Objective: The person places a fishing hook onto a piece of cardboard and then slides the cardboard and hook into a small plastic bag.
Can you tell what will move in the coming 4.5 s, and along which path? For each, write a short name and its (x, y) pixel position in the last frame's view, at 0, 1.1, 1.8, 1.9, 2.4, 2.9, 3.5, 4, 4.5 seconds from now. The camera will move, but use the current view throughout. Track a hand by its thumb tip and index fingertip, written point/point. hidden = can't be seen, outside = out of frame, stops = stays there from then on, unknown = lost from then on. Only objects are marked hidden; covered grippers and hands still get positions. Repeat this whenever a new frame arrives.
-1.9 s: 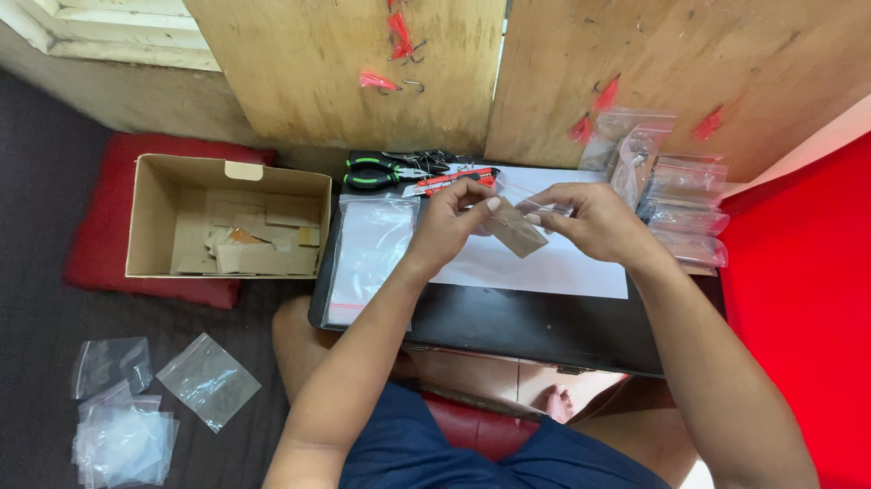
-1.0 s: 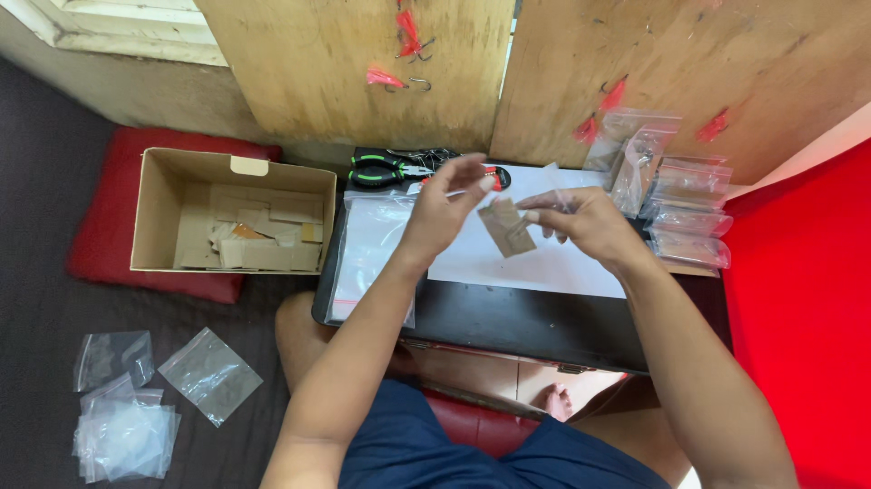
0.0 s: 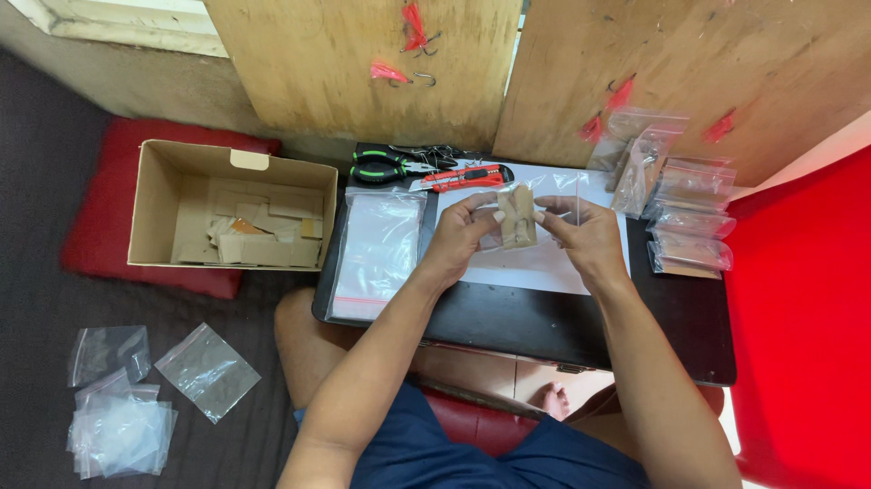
small clear zip bag: (531, 215) (532, 190) (524, 197) (523, 208) (520, 230) stops
cardboard piece with fishing hook: (517, 217) (496, 224) (516, 229) (519, 235) (521, 236) stops
left hand: (508, 214)/(508, 194) (498, 208)/(497, 197) (503, 210)/(504, 208) (506, 217)/(505, 214) (511, 232)/(504, 219) (517, 232)/(511, 223) stops
right hand: (535, 216)/(542, 201) (570, 195)/(578, 173) (541, 222)/(540, 211) (540, 224)/(540, 212) (543, 228)/(543, 216) (533, 236)/(537, 226) (540, 233)/(536, 222) (526, 249)/(528, 226) (538, 240)/(538, 231)

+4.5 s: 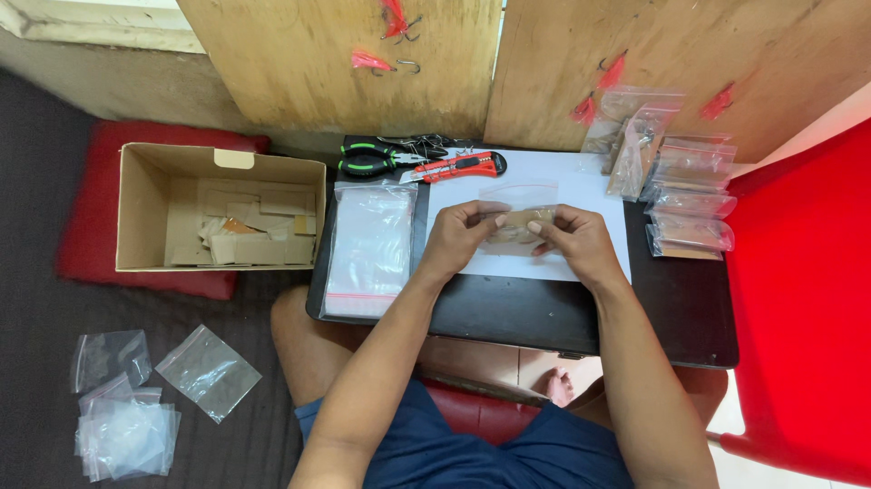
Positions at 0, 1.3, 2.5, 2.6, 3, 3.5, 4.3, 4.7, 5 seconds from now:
right hand: (532, 227)/(531, 217) (534, 221)/(534, 210) (524, 228)/(527, 197) (519, 244)/(523, 200) (538, 217)/(534, 209) (531, 224)/(531, 213) stops

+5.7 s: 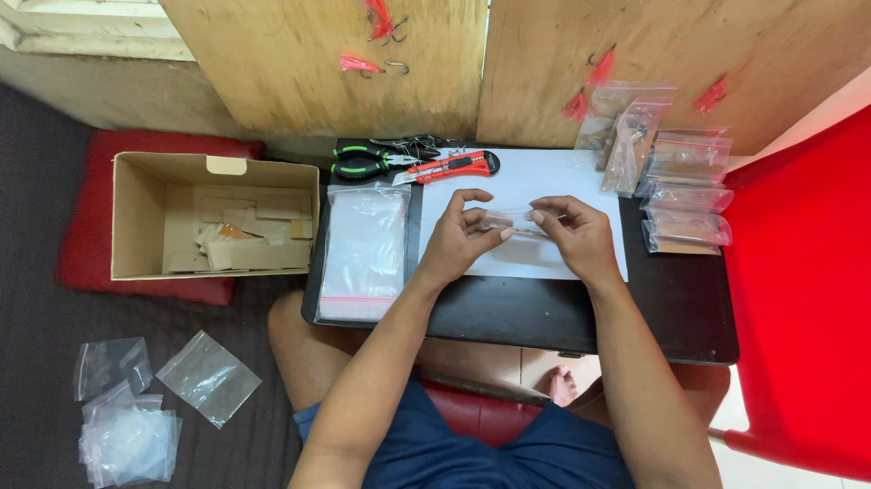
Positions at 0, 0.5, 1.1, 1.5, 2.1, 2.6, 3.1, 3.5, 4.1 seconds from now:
right hand: (532, 215)/(533, 204) (532, 220)/(533, 214) (538, 217)/(541, 213) (536, 215)/(539, 208) (549, 212)/(550, 207) (530, 219)/(530, 211) (526, 224)/(527, 207) (519, 213)/(518, 209) (512, 210)/(511, 210)

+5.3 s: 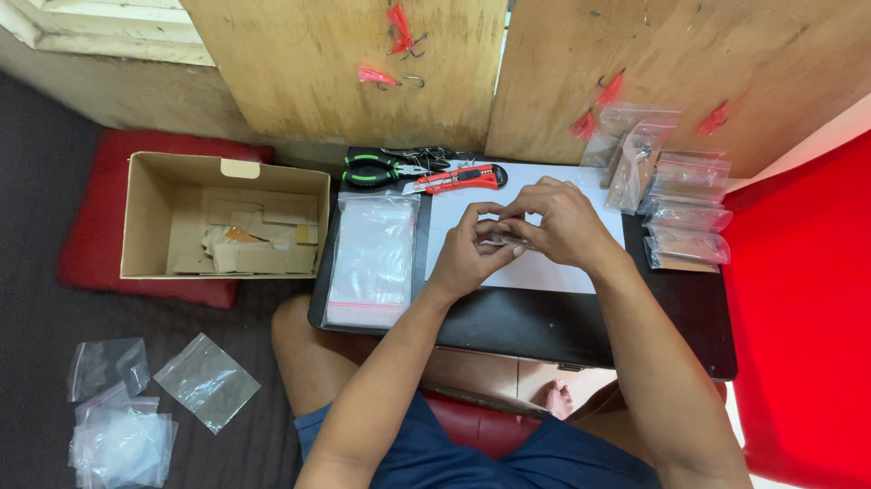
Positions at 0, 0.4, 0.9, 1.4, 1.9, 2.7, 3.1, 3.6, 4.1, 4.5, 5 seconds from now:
small clear zip bag: (504, 235) (511, 231) (517, 231) (522, 229) (522, 227) (532, 227) (529, 226) (533, 224) (535, 226) (533, 231) (560, 246)
cardboard piece with fishing hook: (506, 238) (513, 235) (518, 234) (522, 232) (523, 232) (532, 228) (530, 220) (534, 221) (535, 225) (534, 229) (560, 246)
left hand: (523, 250)/(506, 211) (520, 245)/(511, 221) (518, 241)/(512, 228) (514, 236)/(507, 225) (511, 231)/(503, 220) (517, 246)/(510, 237) (510, 228)/(501, 202) (515, 231)/(511, 214) (520, 236)/(513, 213) (512, 230)/(510, 225) (547, 267)/(542, 258)
right hand: (506, 223)/(504, 220) (523, 225)/(525, 224) (532, 227)/(535, 224) (542, 226)/(544, 222) (556, 222)/(557, 218) (568, 201)/(548, 230) (549, 230)/(546, 222) (552, 228)/(553, 218) (555, 228)/(558, 224) (552, 232)/(555, 224) (577, 229)/(586, 216)

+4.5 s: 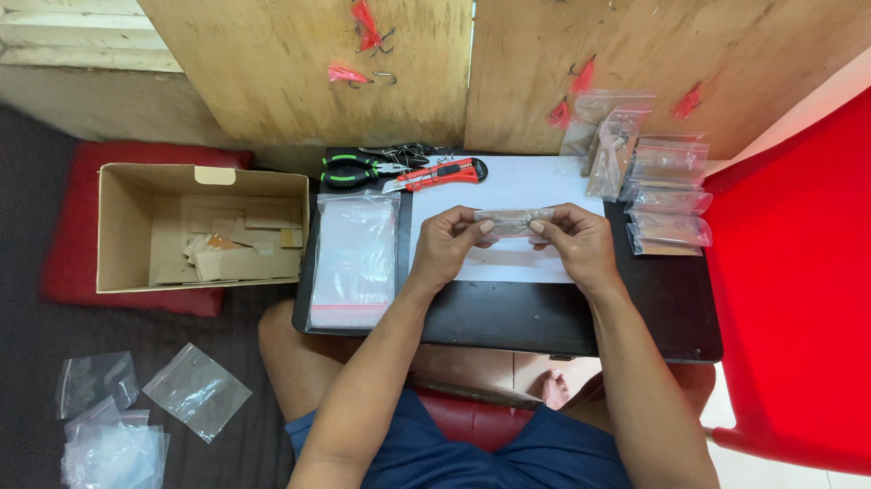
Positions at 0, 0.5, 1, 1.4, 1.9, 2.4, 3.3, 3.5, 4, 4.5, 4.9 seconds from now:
small clear zip bag: (513, 224) (539, 238) (550, 245) (571, 245) (672, 217) stops
cardboard piece with fishing hook: (513, 223) (539, 238) (550, 245) (571, 245) (670, 220) stops
tangle of metal fishing hooks: hidden hidden hidden hidden hidden hidden hidden hidden hidden (416, 145) (450, 83)
left hand: (492, 225)/(490, 220) (528, 260)/(524, 251) (540, 265)/(535, 253) (526, 277)/(517, 243) (446, 285)/(447, 270) (381, 266)/(375, 251) (343, 245)/(333, 223) (357, 268)/(329, 218) (388, 252)/(358, 211) (395, 256)/(362, 213) (373, 241)/(355, 214)
right hand: (533, 224)/(536, 216) (558, 220)/(565, 206) (568, 237)/(574, 224) (596, 247)/(604, 231) (697, 221)/(711, 219) (704, 221)/(719, 211) (392, 223)/(380, 209) (374, 223)/(366, 197) (405, 167)/(414, 156) (424, 151)/(428, 148) (470, 85)/(479, 100)

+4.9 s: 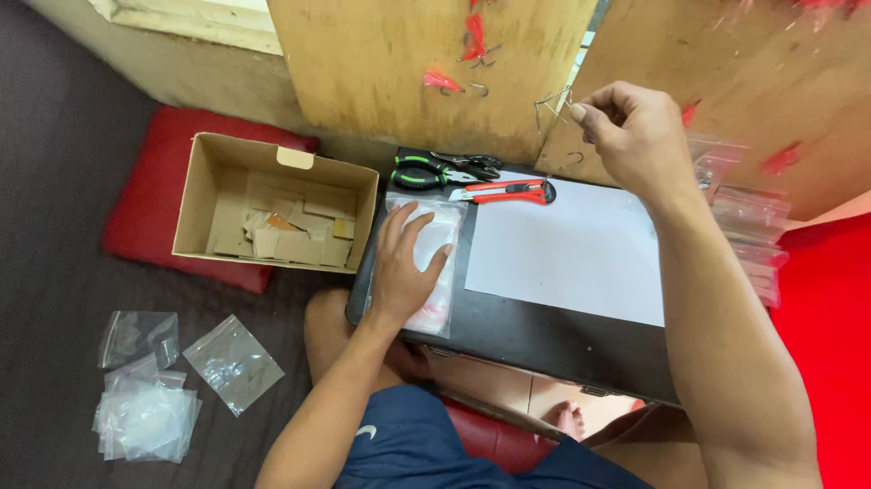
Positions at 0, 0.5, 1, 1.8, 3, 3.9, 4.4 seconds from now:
tangle of metal fishing hooks: (555, 105) (589, 174) (581, 195) (596, 214) (620, 217) (601, 232) (586, 225)
metal fishing hook: (547, 109) (594, 240) stops
left hand: (445, 246)/(431, 217) (585, 190)/(576, 167) (570, 187)/(566, 188) (588, 216)/(586, 205) (547, 201)/(546, 185) (591, 231)/(589, 230) (587, 222)/(586, 224)
right hand: (576, 110)/(582, 125) (614, 185)/(612, 183) (597, 227)/(601, 204) (618, 211)/(645, 215) (666, 235)/(661, 247) (644, 233)/(630, 224) (581, 245)/(599, 228)

